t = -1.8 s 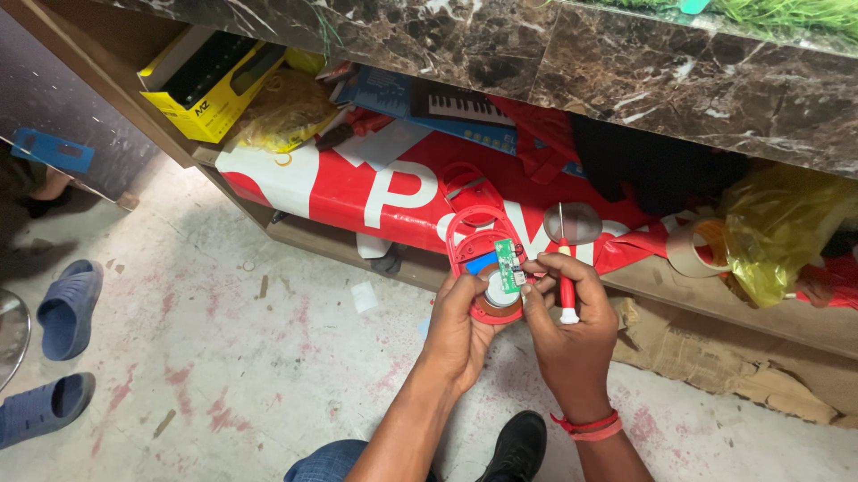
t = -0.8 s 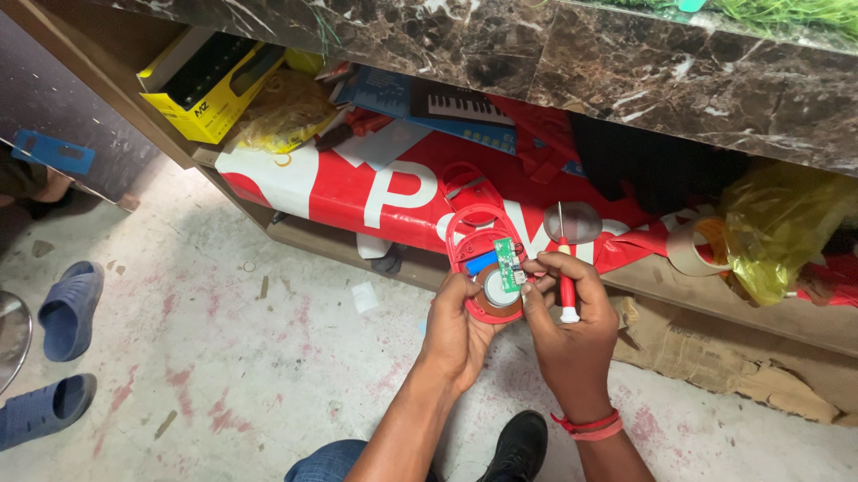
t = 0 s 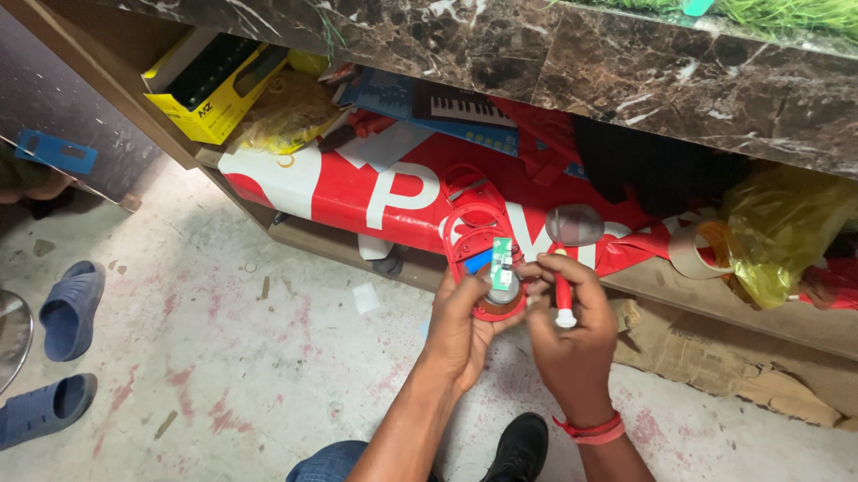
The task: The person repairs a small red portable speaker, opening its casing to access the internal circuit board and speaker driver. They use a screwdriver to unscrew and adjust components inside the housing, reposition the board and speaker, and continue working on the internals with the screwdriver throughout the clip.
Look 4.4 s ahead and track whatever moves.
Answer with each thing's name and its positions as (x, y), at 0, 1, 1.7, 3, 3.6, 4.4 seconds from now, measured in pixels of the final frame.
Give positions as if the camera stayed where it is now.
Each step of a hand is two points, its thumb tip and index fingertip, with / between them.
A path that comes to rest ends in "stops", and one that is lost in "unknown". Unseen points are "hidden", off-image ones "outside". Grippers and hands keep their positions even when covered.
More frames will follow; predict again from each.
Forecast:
red and white screwdriver: (562, 277) (579, 295) (577, 295) (581, 296) (589, 295) (582, 293)
left hand: (486, 277)/(496, 248) (519, 295)/(509, 248) stops
right hand: (535, 300)/(543, 260) (567, 289)/(555, 281) (565, 288)/(555, 281) (570, 290)/(560, 280) (575, 291)/(569, 278) (569, 287)/(564, 276)

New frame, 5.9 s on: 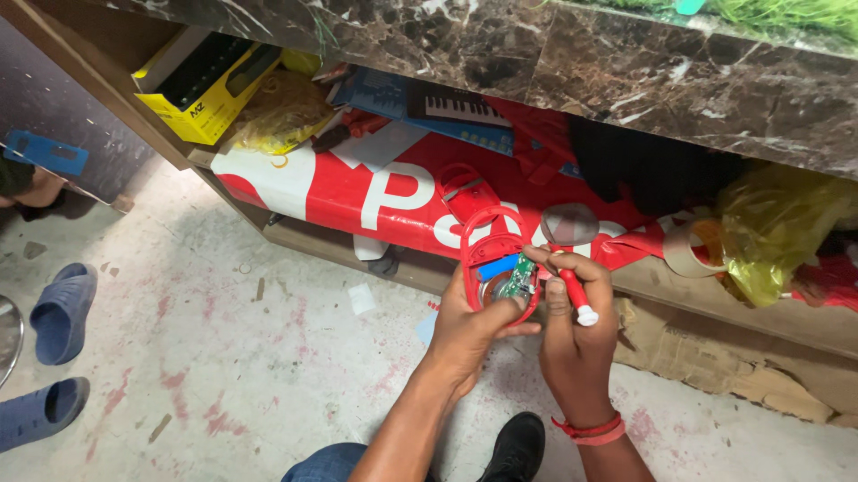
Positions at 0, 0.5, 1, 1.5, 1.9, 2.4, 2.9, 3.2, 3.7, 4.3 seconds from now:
red portable speaker casing: (499, 265) (506, 272) (523, 266) (510, 261) (520, 265) (506, 261) (493, 262) (493, 259) (483, 258) (492, 265)
green circuit board: (519, 278) (525, 282) (539, 278) (528, 270) (536, 283) (537, 278) (524, 283) (522, 281) (516, 281) (510, 289)
red and white screwdriver: (570, 280) (584, 273) (603, 264) (587, 275) (589, 281) (577, 272) (553, 274) (550, 276) (594, 298) (556, 276)
left hand: (519, 299)/(507, 248) (504, 299)/(514, 254) (521, 300)/(531, 248) (500, 305)/(513, 246) (506, 316)/(520, 253) (492, 298)/(514, 247) (500, 286)/(502, 248) (518, 291)/(509, 246) (504, 286)/(491, 246) (466, 269)/(489, 250)
right hand: (553, 280)/(553, 262) (544, 288)/(569, 256) (568, 270)/(592, 248) (522, 288)/(577, 253) (515, 306)/(572, 264) (523, 303)/(566, 255) (527, 314)/(543, 266) (521, 310)/(538, 269) (569, 281)/(580, 273) (508, 325)/(544, 231)

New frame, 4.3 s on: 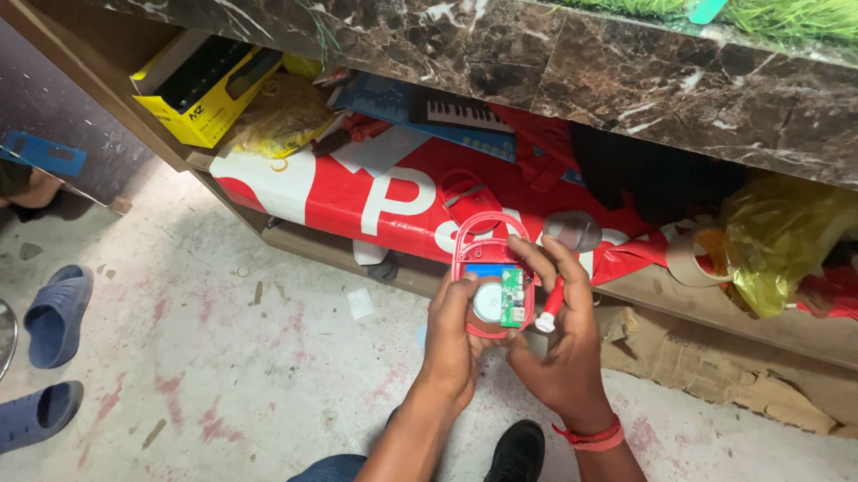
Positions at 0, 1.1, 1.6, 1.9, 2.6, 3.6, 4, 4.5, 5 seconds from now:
green circuit board: (512, 297) (522, 283) (525, 283) (512, 290) (512, 290) (521, 285) (510, 282) stops
red and white screwdriver: (559, 285) (575, 289) (579, 288) (589, 287) (574, 287) (601, 283) (635, 281) (584, 310) (582, 314)
left hand: (467, 277)/(491, 258) (471, 269)/(504, 276) (466, 270)/(499, 263) (462, 268)/(490, 245) (464, 270)/(488, 245) (532, 303)/(510, 251) (518, 295)/(499, 254) (512, 291)/(491, 253) (518, 294)/(497, 256)
right hand: (510, 335)/(548, 240) (498, 308)/(562, 242) (499, 308)/(568, 239) (512, 299)/(574, 242) (506, 297)/(554, 242) (540, 287)/(576, 250) (647, 286)/(633, 239) (553, 295)/(566, 290) (547, 294)/(559, 300)

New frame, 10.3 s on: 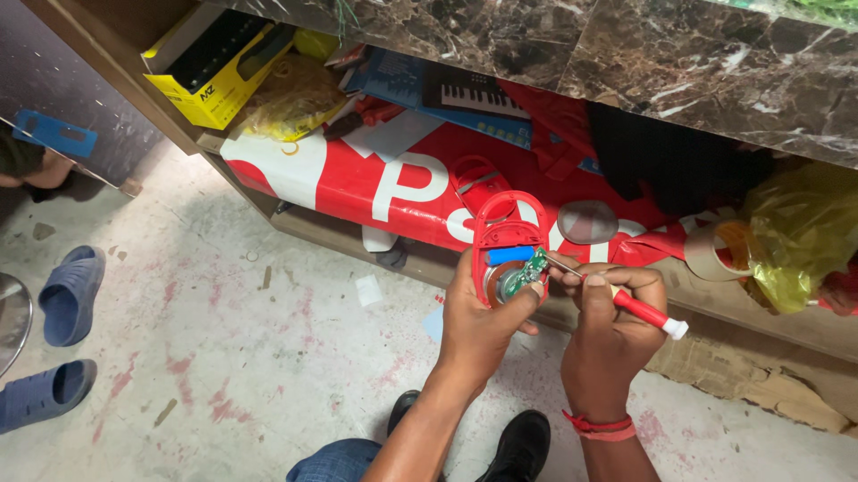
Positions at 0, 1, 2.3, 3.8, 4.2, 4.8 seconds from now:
red and white screwdriver: (625, 300) (625, 298) (626, 299) (606, 302) stops
right hand: (594, 276)/(603, 279) (591, 276)/(599, 278) (594, 278)/(596, 279) (572, 281)/(576, 287) stops

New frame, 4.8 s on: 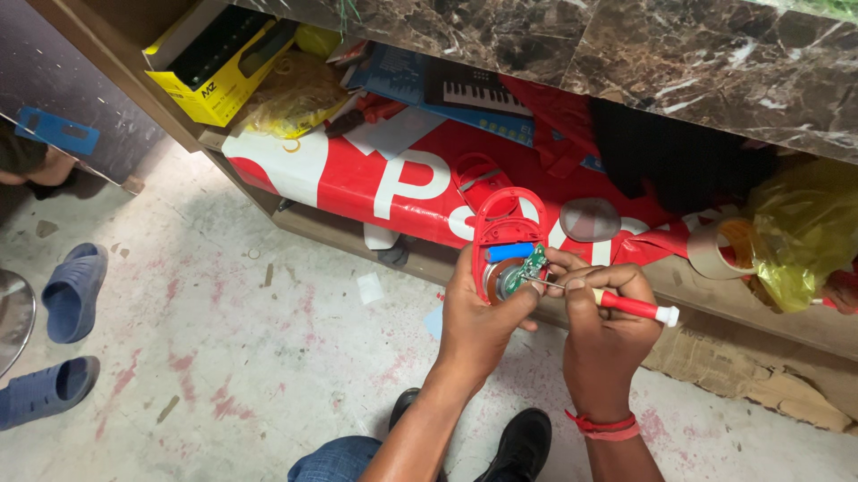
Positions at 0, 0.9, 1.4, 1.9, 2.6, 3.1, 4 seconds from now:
red portable speaker casing: (509, 249) (506, 248) (501, 253) (495, 249) (494, 244) stops
green circuit board: (527, 269) (523, 269) (516, 268) (511, 261) (510, 253) stops
red and white screwdriver: (610, 300) (609, 294) (610, 298) (622, 292) (628, 296) (601, 307) (607, 304)
left hand: (535, 285)/(513, 243) (534, 283)/(514, 242) (527, 283)/(509, 245) (519, 273)/(503, 239) (480, 266)/(495, 232) (501, 264)/(499, 227) (500, 274)/(499, 231)
right hand: (575, 276)/(582, 284) (576, 276)/(579, 280) (575, 277)/(578, 281) (599, 268)/(592, 245) (600, 276)/(604, 268) (573, 291)/(578, 291) (582, 284)/(583, 288)

